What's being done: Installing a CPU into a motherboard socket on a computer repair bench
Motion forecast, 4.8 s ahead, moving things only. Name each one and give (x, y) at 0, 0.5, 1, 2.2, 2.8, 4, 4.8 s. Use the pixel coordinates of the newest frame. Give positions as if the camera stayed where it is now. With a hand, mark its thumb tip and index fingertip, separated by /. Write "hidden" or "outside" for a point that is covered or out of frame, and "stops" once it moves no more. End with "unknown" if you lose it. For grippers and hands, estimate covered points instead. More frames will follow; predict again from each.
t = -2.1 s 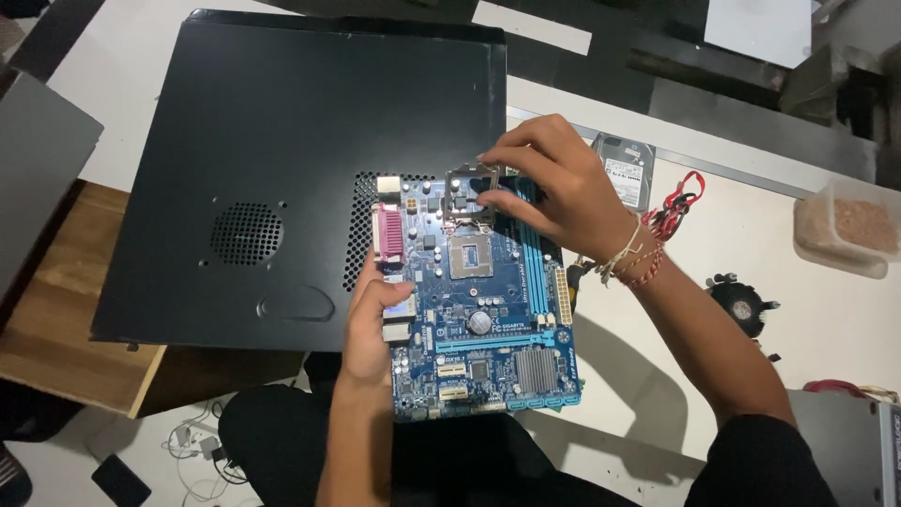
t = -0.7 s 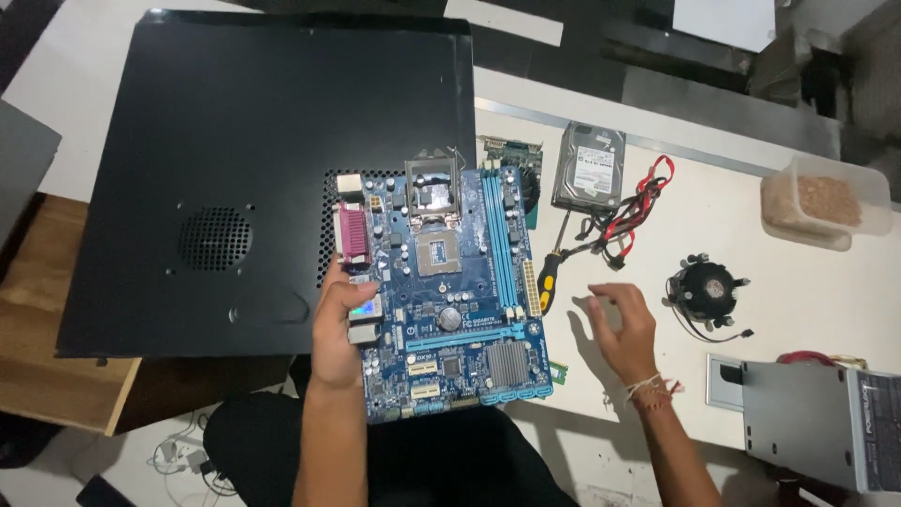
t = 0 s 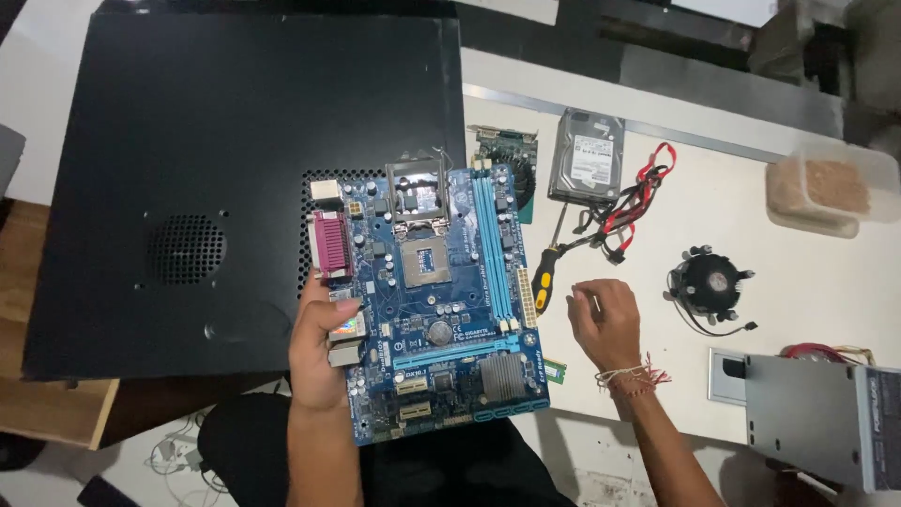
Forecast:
square CPU chip: hidden hidden hidden hidden (586, 227) (591, 232) (603, 237)
right hand: (578, 290)/(578, 286) (576, 289)/(576, 288) (580, 279)/(576, 275) (507, 287)/(501, 254) (582, 243)/(596, 198) (593, 263)/(619, 204) (597, 272)/(635, 215)

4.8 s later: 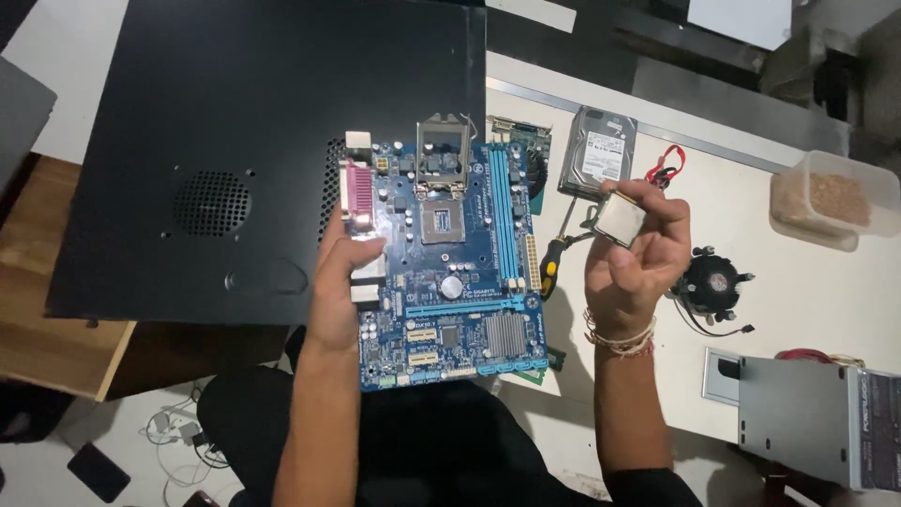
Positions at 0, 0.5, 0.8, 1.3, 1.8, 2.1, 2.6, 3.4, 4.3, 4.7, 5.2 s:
blue motherboard: (445, 259) (402, 239) (391, 235) (391, 233) (386, 234) (385, 237) (395, 237) stops
square CPU chip: (619, 220) (613, 227) (612, 231) (616, 236) (616, 236) (611, 234) (603, 244) (586, 232) (527, 253) (522, 251) (517, 246)
left hand: (375, 252)/(368, 189) (333, 219)/(334, 168) (328, 214)/(329, 166) (328, 210)/(334, 169) (331, 200)/(308, 164) (350, 205)/(294, 166) (334, 211)/(293, 170) (333, 195)/(285, 139) (521, 284)/(518, 219) (514, 278)/(506, 218) (508, 276)/(500, 211)
right hand: (612, 251)/(652, 200) (608, 258)/(645, 210) (606, 260)/(640, 216) (609, 264)/(643, 222) (608, 267)/(645, 221) (603, 265)/(639, 219) (598, 274)/(630, 225) (587, 259)/(613, 213) (533, 283)/(551, 231) (525, 278)/(545, 222) (522, 271)/(541, 220)

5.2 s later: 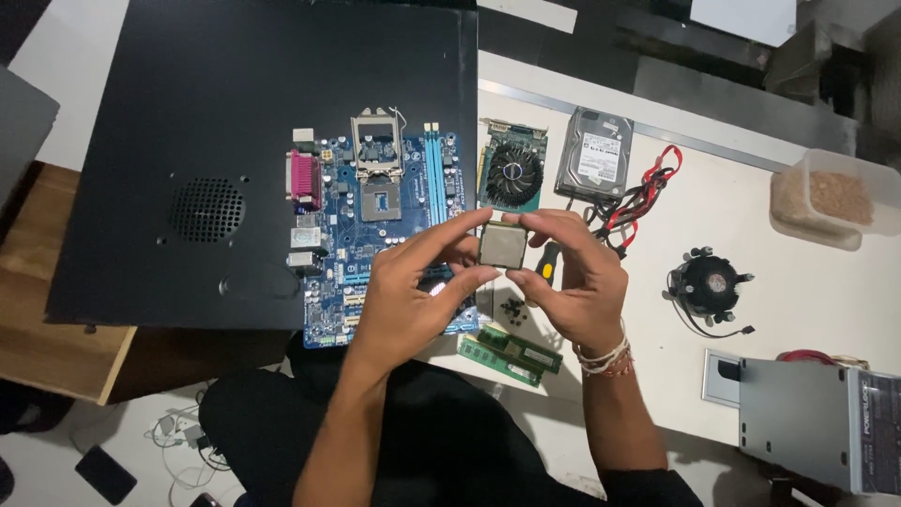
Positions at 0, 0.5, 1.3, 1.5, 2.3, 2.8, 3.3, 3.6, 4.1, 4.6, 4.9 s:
square CPU chip: (503, 245) (489, 219) (481, 220) stops
left hand: (493, 275)/(485, 210) (479, 244)/(470, 182) (465, 244)/(444, 183) (467, 242)/(451, 196) (468, 238)/(463, 205) (482, 266)/(462, 204) (473, 256)/(459, 196) (468, 256)/(462, 195) (466, 250)/(455, 195) (482, 263)/(459, 205) (496, 270)/(460, 207)
right hand: (509, 270)/(527, 219) (506, 245)/(524, 202) (497, 247)/(514, 198) (492, 248)/(513, 201) (500, 237)/(512, 217) (498, 239)/(511, 224) (492, 239)/(509, 183) (487, 243)/(493, 190) (483, 245)/(497, 194) (480, 248)/(506, 201) (476, 252)/(505, 205)

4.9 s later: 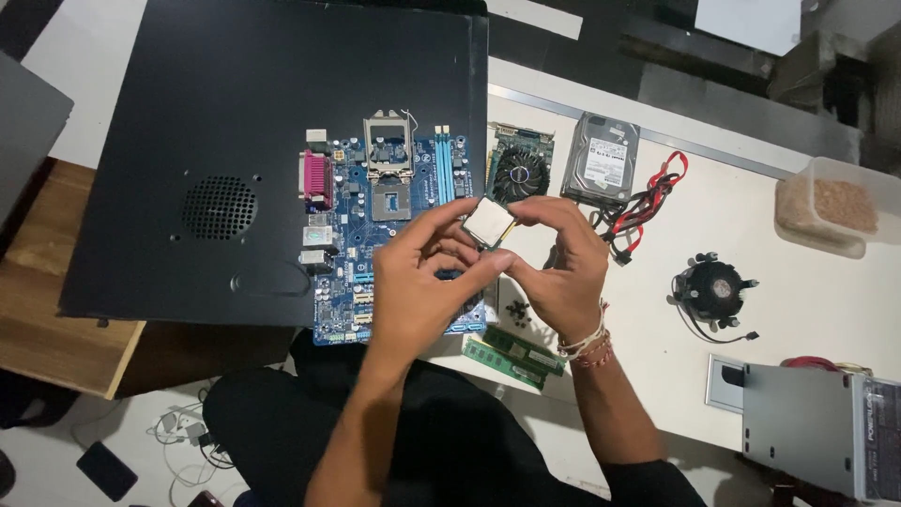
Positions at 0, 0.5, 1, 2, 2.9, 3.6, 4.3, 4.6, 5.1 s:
left hand: (508, 269)/(472, 207) (511, 249)/(469, 205) (511, 245)/(483, 206) (500, 264)/(494, 212) (497, 263)/(492, 200) (524, 247)/(472, 213) (501, 251)/(478, 208) (492, 256)/(483, 193) (496, 260)/(475, 172)
right hand: (487, 251)/(516, 206) (488, 236)/(514, 210) (499, 232)/(524, 216) (506, 258)/(512, 182) (502, 257)/(530, 181) (497, 241)/(552, 199) (478, 258)/(532, 219) (507, 254)/(539, 188) (505, 260)/(530, 198)

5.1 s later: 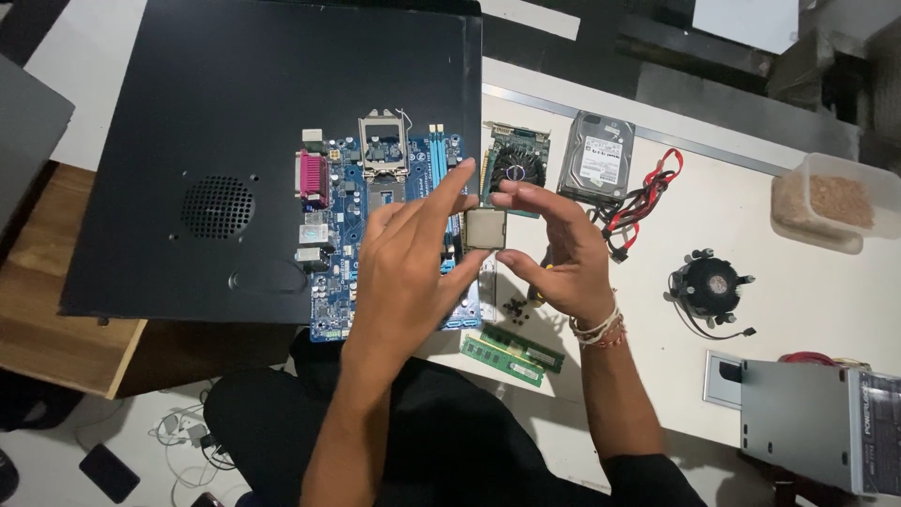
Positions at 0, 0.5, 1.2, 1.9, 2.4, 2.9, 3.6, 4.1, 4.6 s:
blue motherboard: (389, 234) (389, 234) (389, 234) (389, 234) (389, 234) (389, 234) (389, 234) (388, 230) (400, 258)
square CPU chip: (484, 230) (489, 229) (489, 226) (477, 228) (479, 234) (445, 201) (394, 188) (422, 175) (523, 200)
left hand: (490, 256)/(466, 168) (482, 256)/(463, 173) (505, 256)/(462, 186) (480, 249)/(472, 191) (472, 257)/(476, 201) (324, 225)/(273, 173) (323, 223)/(277, 176) (340, 219)/(299, 173) (350, 266)/(330, 170)
right hand: (498, 255)/(522, 194) (494, 260)/(529, 212) (485, 253)/(526, 235) (480, 250)/(489, 206) (480, 254)/(499, 211) (446, 224)/(464, 175) (396, 208)/(402, 164) (418, 195)/(444, 157) (512, 226)/(552, 206)

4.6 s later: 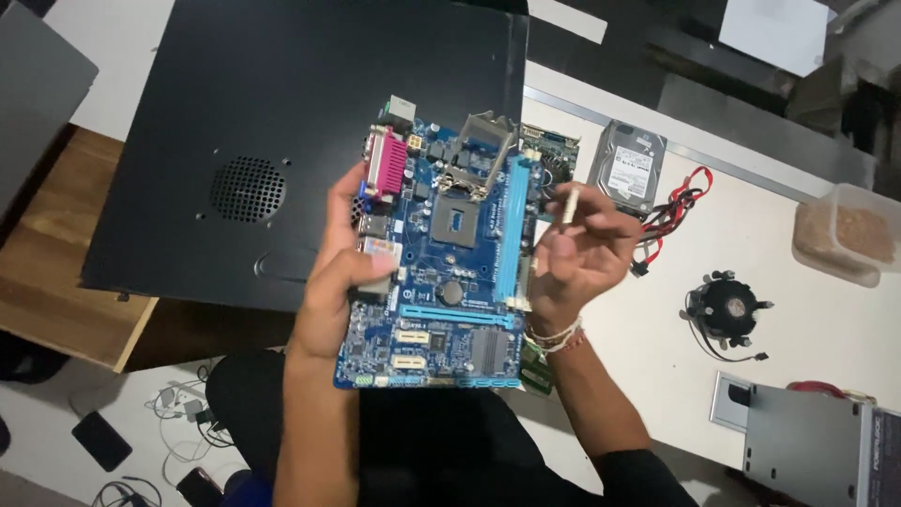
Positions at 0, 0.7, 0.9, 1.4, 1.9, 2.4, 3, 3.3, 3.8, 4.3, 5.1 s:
blue motherboard: (443, 259) (496, 287) (489, 282) (490, 293) (490, 303) (484, 297) (485, 293) (486, 285) (485, 288) (469, 273) (469, 266)
square CPU chip: (569, 210) (672, 246) (676, 266) (671, 273) (668, 283) (655, 274) (663, 276) (665, 268) (650, 266) (631, 267) (627, 250)
left hand: (397, 264)/(378, 162) (428, 321)/(435, 231) (412, 318)/(418, 229) (422, 342)/(417, 239) (449, 363)/(396, 255) (476, 378)/(428, 225) (374, 334)/(427, 256) (383, 323)/(417, 254) (392, 316)/(404, 244) (430, 312)/(383, 227) (430, 310)/(387, 213)
right hand: (555, 236)/(598, 218) (670, 278)/(695, 265) (685, 288)/(697, 270) (693, 297)/(665, 254) (685, 308)/(669, 267) (660, 297)/(660, 253) (667, 302)/(669, 255) (670, 293)/(669, 250) (654, 293)/(650, 249) (631, 286)/(642, 252) (628, 271)/(634, 234)

